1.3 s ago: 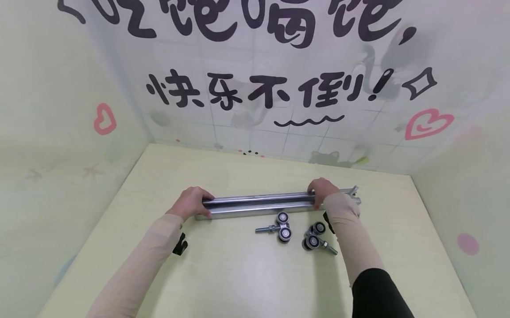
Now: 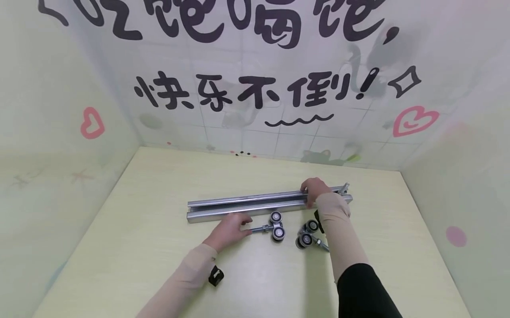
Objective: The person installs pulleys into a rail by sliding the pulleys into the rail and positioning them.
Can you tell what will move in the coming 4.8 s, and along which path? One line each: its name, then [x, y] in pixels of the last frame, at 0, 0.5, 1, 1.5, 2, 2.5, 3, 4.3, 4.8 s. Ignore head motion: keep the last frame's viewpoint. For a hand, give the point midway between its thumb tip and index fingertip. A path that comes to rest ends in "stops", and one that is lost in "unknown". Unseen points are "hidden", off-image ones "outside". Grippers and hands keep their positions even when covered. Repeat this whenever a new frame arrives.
four-wheel metal pulley with bolt: [273, 227] [272, 228] [272, 227] [272, 228] [259, 230] [259, 230] [267, 229] [274, 230] [274, 230]
left hand: [245, 227] [247, 232] [248, 233] [247, 232] [234, 233] [236, 231] [251, 224] [272, 221] [272, 221]

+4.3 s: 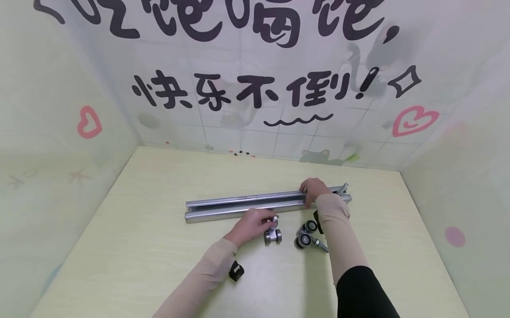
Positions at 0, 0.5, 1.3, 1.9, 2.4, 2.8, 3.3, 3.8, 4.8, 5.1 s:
four-wheel metal pulley with bolt: [273, 231] [273, 230] [271, 232] [263, 234] [263, 234] [263, 234] [263, 234] [253, 231] [192, 229] [178, 229]
left hand: [271, 222] [271, 221] [266, 225] [259, 230] [260, 231] [259, 232] [257, 231] [245, 227] [181, 223] [166, 223]

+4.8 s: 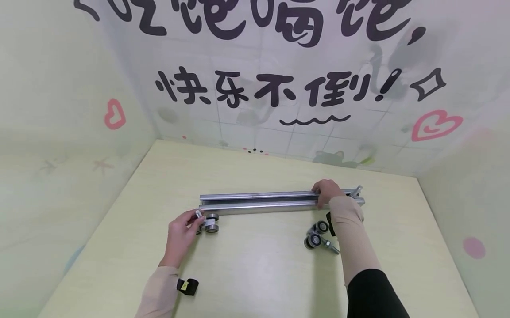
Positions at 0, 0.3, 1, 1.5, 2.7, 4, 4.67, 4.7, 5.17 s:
four-wheel metal pulley with bolt: [206, 222] [193, 221] [180, 212] [187, 203] [201, 201] [220, 200] stops
left hand: [197, 216] [182, 214] [169, 205] [176, 196] [194, 195] [216, 197] [209, 200] [208, 201] [206, 205]

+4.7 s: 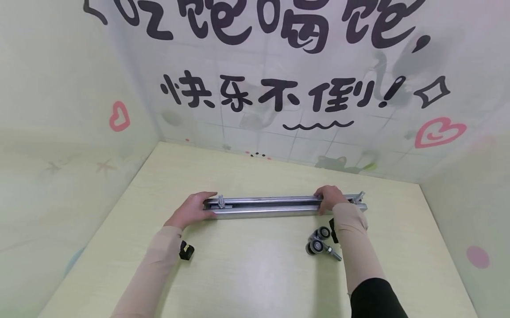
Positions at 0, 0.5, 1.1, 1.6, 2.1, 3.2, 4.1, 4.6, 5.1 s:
four-wheel metal pulley with bolt: [221, 204] [221, 204] [221, 204] [221, 204] [220, 203] [233, 203] [253, 203] [264, 202] [274, 201]
right hand: [310, 204] [310, 205] [288, 201] [218, 196] [213, 199] [227, 197] [248, 197] [259, 198] [269, 196]

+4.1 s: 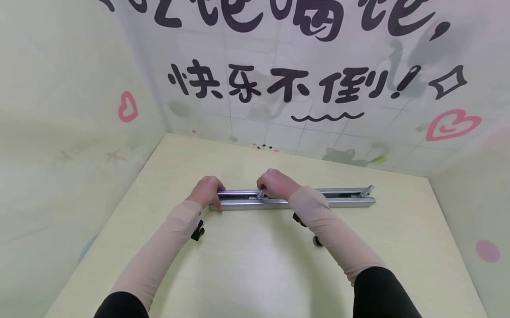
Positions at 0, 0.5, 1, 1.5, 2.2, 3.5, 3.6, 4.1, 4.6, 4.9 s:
four-wheel metal pulley with bolt: [261, 195] [272, 195] [282, 194] [287, 193] [289, 194] [297, 193] [297, 193] [302, 193] stops
right hand: [256, 190] [267, 190] [277, 189] [282, 189] [286, 188] [293, 188] [294, 188] [298, 188] [297, 188] [315, 188]

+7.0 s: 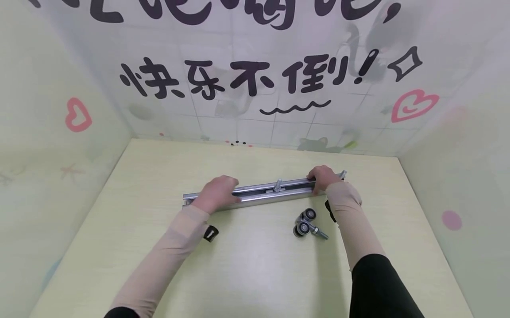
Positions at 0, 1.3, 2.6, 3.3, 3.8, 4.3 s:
four-wheel metal pulley with bolt: [308, 225] [307, 219] [304, 219] [305, 218] [299, 219] [299, 219]
left hand: [232, 197] [313, 237] [315, 236] [302, 215] [297, 210] [297, 210]

